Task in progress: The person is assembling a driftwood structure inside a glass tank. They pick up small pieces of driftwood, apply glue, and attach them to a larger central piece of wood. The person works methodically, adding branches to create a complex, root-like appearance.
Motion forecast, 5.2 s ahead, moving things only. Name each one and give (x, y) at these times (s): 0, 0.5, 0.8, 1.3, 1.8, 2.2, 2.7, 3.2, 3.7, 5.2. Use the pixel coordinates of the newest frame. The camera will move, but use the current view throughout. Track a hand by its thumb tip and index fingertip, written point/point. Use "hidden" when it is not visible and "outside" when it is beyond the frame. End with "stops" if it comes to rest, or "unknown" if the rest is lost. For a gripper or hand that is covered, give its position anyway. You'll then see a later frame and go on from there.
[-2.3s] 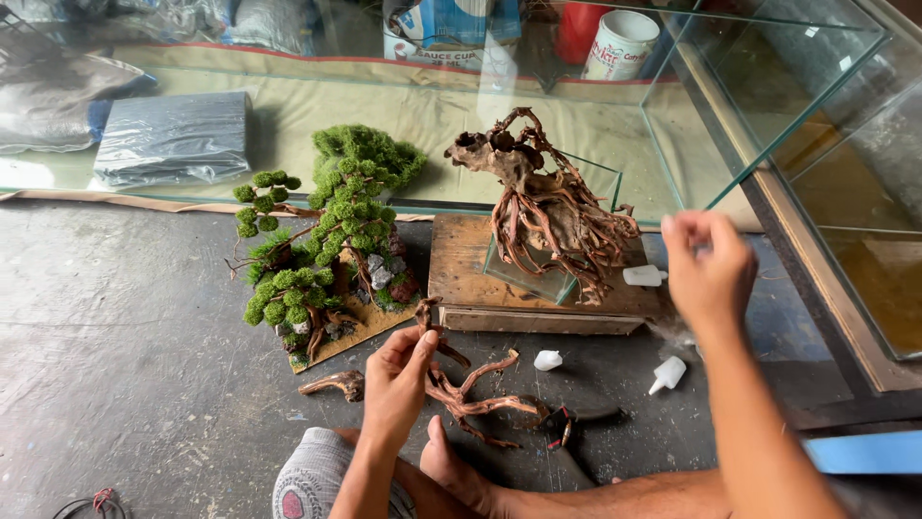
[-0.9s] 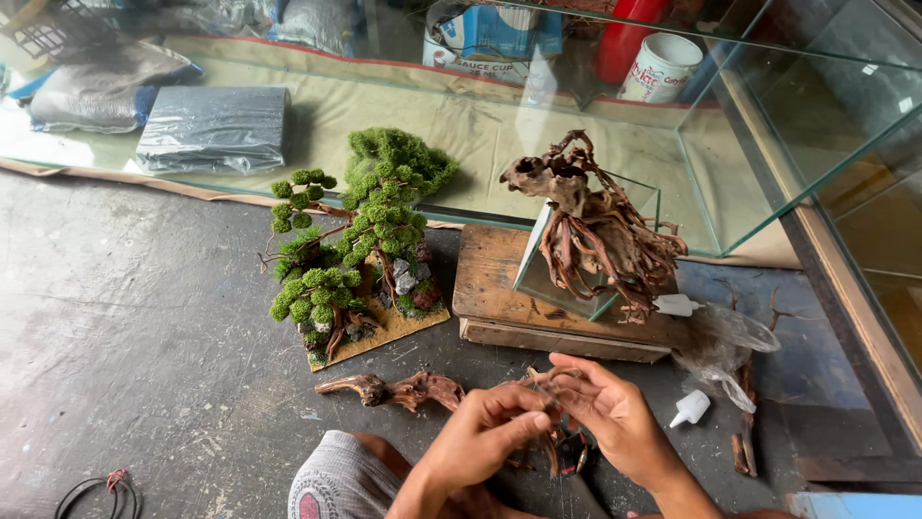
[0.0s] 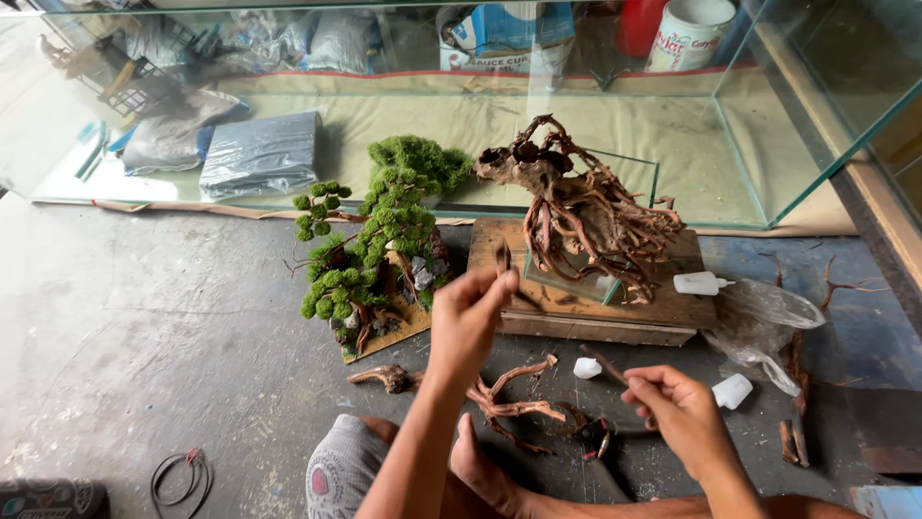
curved dark driftwood piece: (509, 281) (510, 220) (513, 227) (519, 214) (521, 211) (520, 210) (519, 213) stops
left hand: (515, 278)/(522, 278) (518, 213)/(520, 215) (517, 214)/(523, 218) (525, 204)/(525, 201) (525, 199)/(522, 194) (524, 196)/(521, 192) (522, 200)/(518, 210) (518, 204)/(512, 217) (515, 203)/(512, 215) (529, 227)/(520, 209)
right hand: (634, 386)/(625, 380) (624, 383)/(616, 383) (621, 384)/(613, 382) (619, 386)/(611, 384) (616, 388)/(607, 387) (614, 390)/(606, 389) (613, 391)/(605, 389) (609, 390)/(602, 391) (608, 391)/(602, 392) (604, 396)/(598, 393)

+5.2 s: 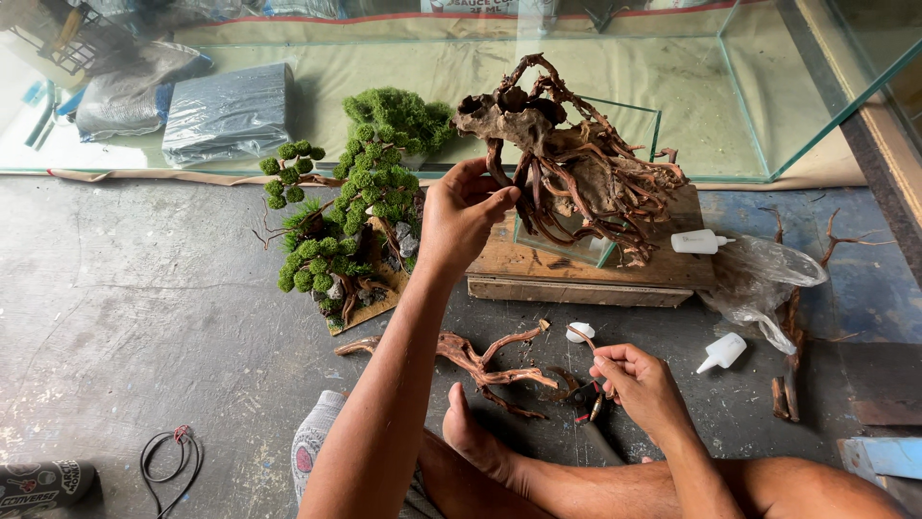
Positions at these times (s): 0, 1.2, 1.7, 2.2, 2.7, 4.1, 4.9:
left hand: (517, 190)/(507, 169) (521, 190)/(506, 157) (518, 191)/(505, 155) (522, 201)/(497, 148) (524, 199)/(499, 150) (525, 201)/(520, 176) (519, 200)/(513, 185)

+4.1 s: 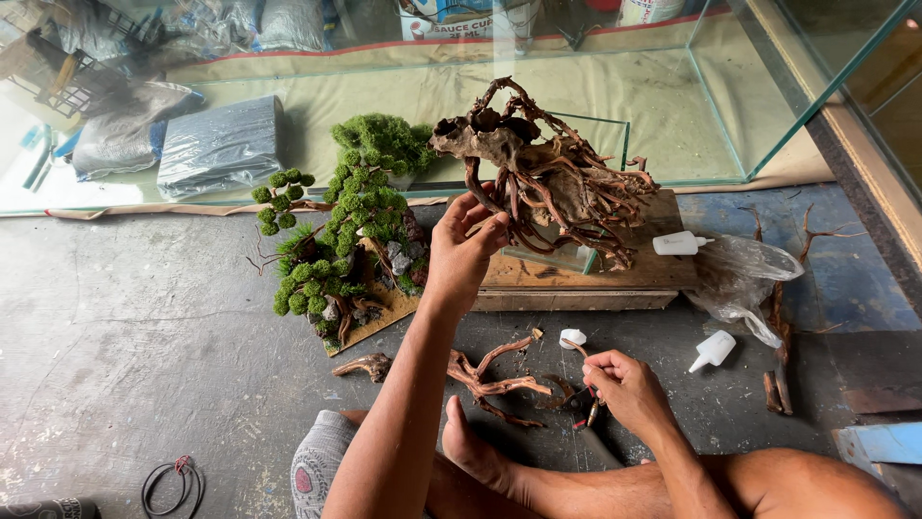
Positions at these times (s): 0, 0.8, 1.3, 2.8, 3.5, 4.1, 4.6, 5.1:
thin brown twig: (581, 350) (584, 350) (584, 351) (594, 380) (579, 386) stops
small tan filler wad: hidden hidden hidden (637, 263) (637, 263) hidden hidden (553, 364)
left hand: (504, 214)/(498, 192) (498, 214)/(492, 200) (486, 209)/(483, 199) (496, 214)/(485, 205) (500, 212)/(484, 202) (499, 214)/(488, 204) (480, 261)/(473, 252) (553, 370)/(551, 360)
right hand: (587, 371)/(582, 372) (590, 372)/(584, 372) (589, 371)/(584, 372) (587, 411)/(587, 418) (603, 352)/(597, 358) (638, 291)/(632, 282) (598, 325)/(592, 326) (562, 367)/(560, 363)

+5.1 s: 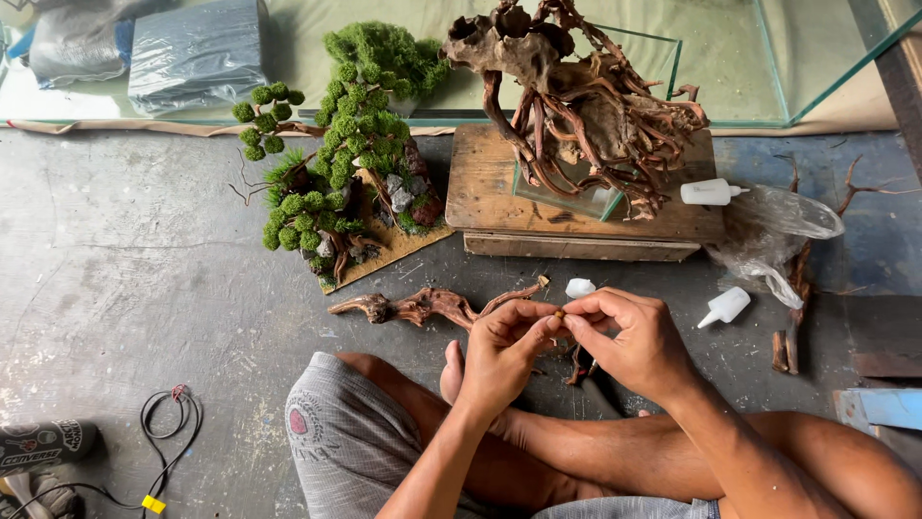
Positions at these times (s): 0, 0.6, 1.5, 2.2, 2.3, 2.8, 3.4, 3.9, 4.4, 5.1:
small tan filler wad: (559, 313) (562, 314) (563, 313) (569, 318) (565, 318) (569, 316) hidden hidden (501, 202) hidden
left hand: (560, 321)/(558, 309) (567, 322)/(563, 314) (570, 321)/(569, 313) (579, 325)/(575, 319) (575, 323)/(570, 318) (578, 318)/(574, 322) (559, 297)/(563, 305) (492, 222)/(493, 215) (464, 190)/(470, 194) (510, 135)/(503, 124)
right hand: (571, 319)/(569, 314) (577, 320)/(576, 325) (584, 327)/(578, 327) (581, 329)/(579, 333) (576, 335)/(576, 334) (581, 328)/(579, 322) (578, 344)/(575, 341) (600, 301)/(600, 302) (597, 301)/(606, 308) (601, 291)/(602, 288)

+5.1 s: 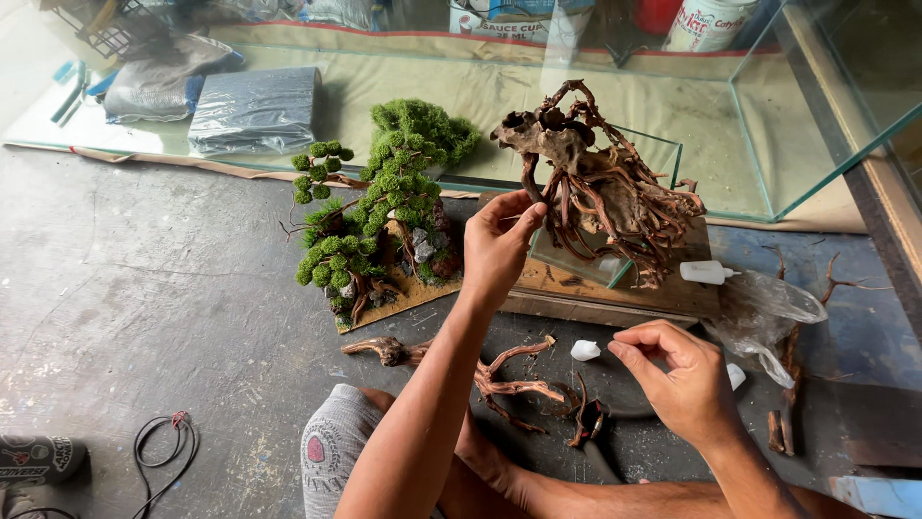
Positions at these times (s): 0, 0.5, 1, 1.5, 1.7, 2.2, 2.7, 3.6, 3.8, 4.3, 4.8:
right hand: (617, 348)/(617, 346) (604, 241)/(596, 233) (575, 215)/(566, 208) (574, 213)/(563, 209) (576, 214)/(565, 210) (570, 222)/(564, 217) (567, 223)/(564, 217) (582, 221)/(566, 226) (575, 209)/(569, 204) (562, 218)/(559, 219) (585, 203)/(573, 183)

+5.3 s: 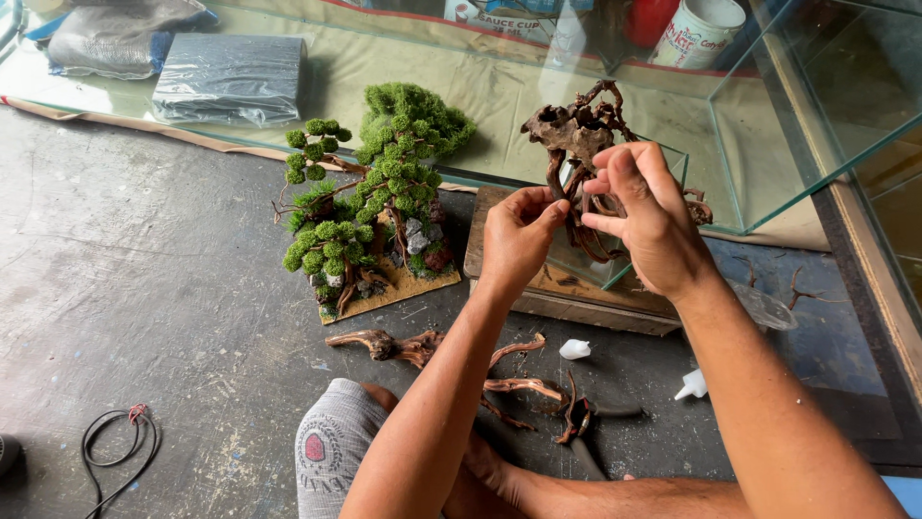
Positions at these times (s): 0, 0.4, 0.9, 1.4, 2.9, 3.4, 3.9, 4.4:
white glue bottle: (575, 349) (575, 349) (575, 349) (579, 349) (632, 234) (625, 232) (622, 232) (669, 230)
right hand: (621, 151)/(596, 159) (624, 163)/(594, 166) (594, 371)/(609, 347) (571, 360)/(578, 340) (635, 252)/(639, 227) (631, 249)/(634, 227) (629, 246)/(634, 225) (655, 244)/(662, 215)

